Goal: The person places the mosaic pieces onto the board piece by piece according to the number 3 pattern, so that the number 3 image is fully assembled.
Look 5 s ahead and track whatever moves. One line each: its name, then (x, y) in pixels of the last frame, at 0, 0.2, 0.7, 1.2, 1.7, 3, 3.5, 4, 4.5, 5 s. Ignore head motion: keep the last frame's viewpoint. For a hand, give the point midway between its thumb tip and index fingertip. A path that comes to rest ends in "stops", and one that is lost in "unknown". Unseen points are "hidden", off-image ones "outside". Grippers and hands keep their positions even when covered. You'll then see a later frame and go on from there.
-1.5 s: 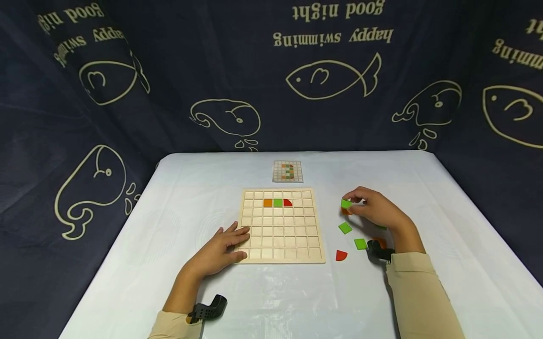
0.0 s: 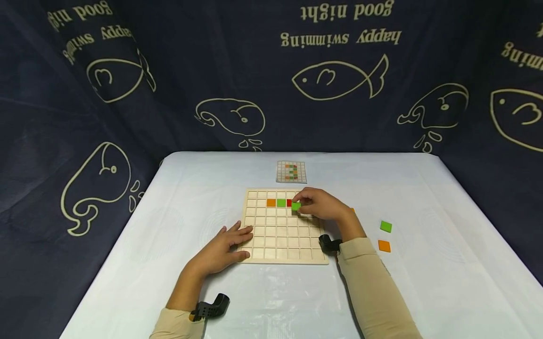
right hand: (297, 206) (293, 207) (291, 211) (290, 212) (297, 208) (351, 211) stops

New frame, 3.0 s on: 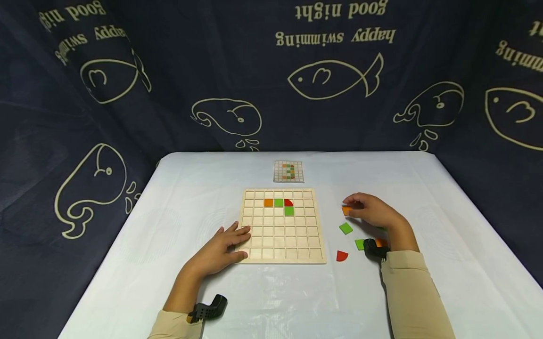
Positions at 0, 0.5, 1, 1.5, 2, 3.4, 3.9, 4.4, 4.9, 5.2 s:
orange square tile: (347, 211) (347, 211) (348, 212) (348, 211) (347, 211) (339, 208) (327, 208) (308, 207) (291, 214) (289, 218)
right hand: (348, 210) (348, 213) (349, 213) (349, 213) (349, 213) (341, 210) (330, 209) (309, 207) (291, 215) (289, 219)

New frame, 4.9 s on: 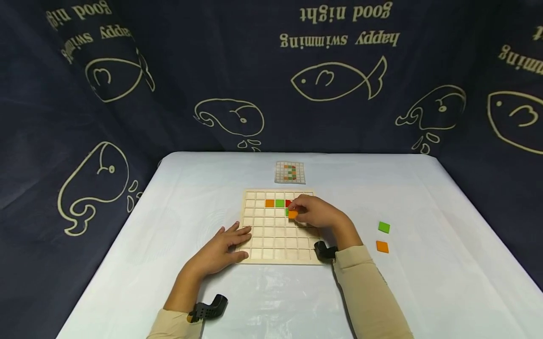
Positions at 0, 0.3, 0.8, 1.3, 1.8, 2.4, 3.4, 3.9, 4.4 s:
right hand: (293, 215) (290, 220) (289, 222) (290, 222) (290, 222) (307, 208) (344, 223) (346, 229) (346, 229)

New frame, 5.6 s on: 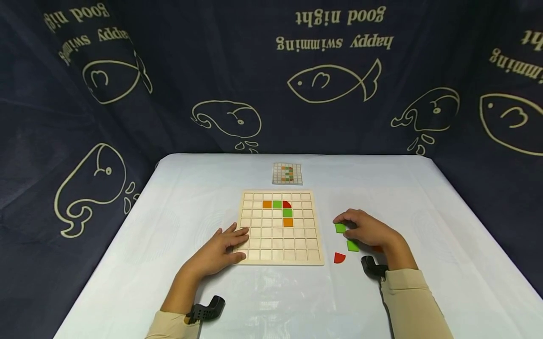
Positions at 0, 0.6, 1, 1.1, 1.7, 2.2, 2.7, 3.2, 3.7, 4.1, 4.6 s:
green square tile: (340, 228) (340, 227) (340, 226) (339, 225) (323, 218) (296, 215) (281, 216) (278, 220) stops
right hand: (342, 230) (340, 229) (340, 228) (340, 227) (322, 220) (295, 217) (280, 217) (276, 222) stops

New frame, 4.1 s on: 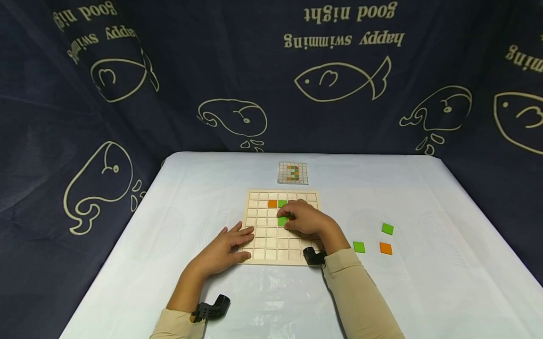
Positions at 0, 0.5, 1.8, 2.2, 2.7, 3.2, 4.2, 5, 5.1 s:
right hand: (281, 223) (282, 223) (355, 216) (382, 220) (392, 227) (390, 229) stops

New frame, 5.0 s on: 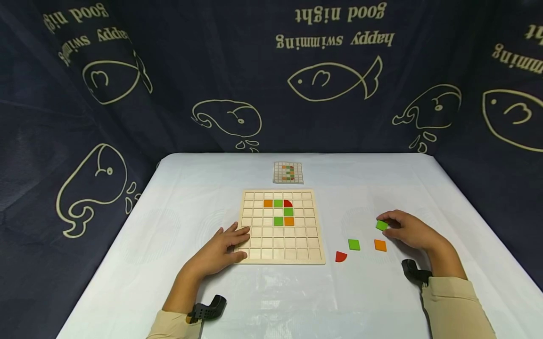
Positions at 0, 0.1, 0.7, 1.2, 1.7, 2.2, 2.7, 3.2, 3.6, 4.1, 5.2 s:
green square tile: (382, 225) (381, 225) (381, 225) (382, 224) (370, 216) (346, 211) (325, 211) (303, 215) (294, 223) (290, 229) (288, 230)
right hand: (382, 228) (381, 229) (382, 229) (382, 227) (373, 218) (350, 213) (327, 213) (304, 216) (294, 225) (289, 231) (289, 231)

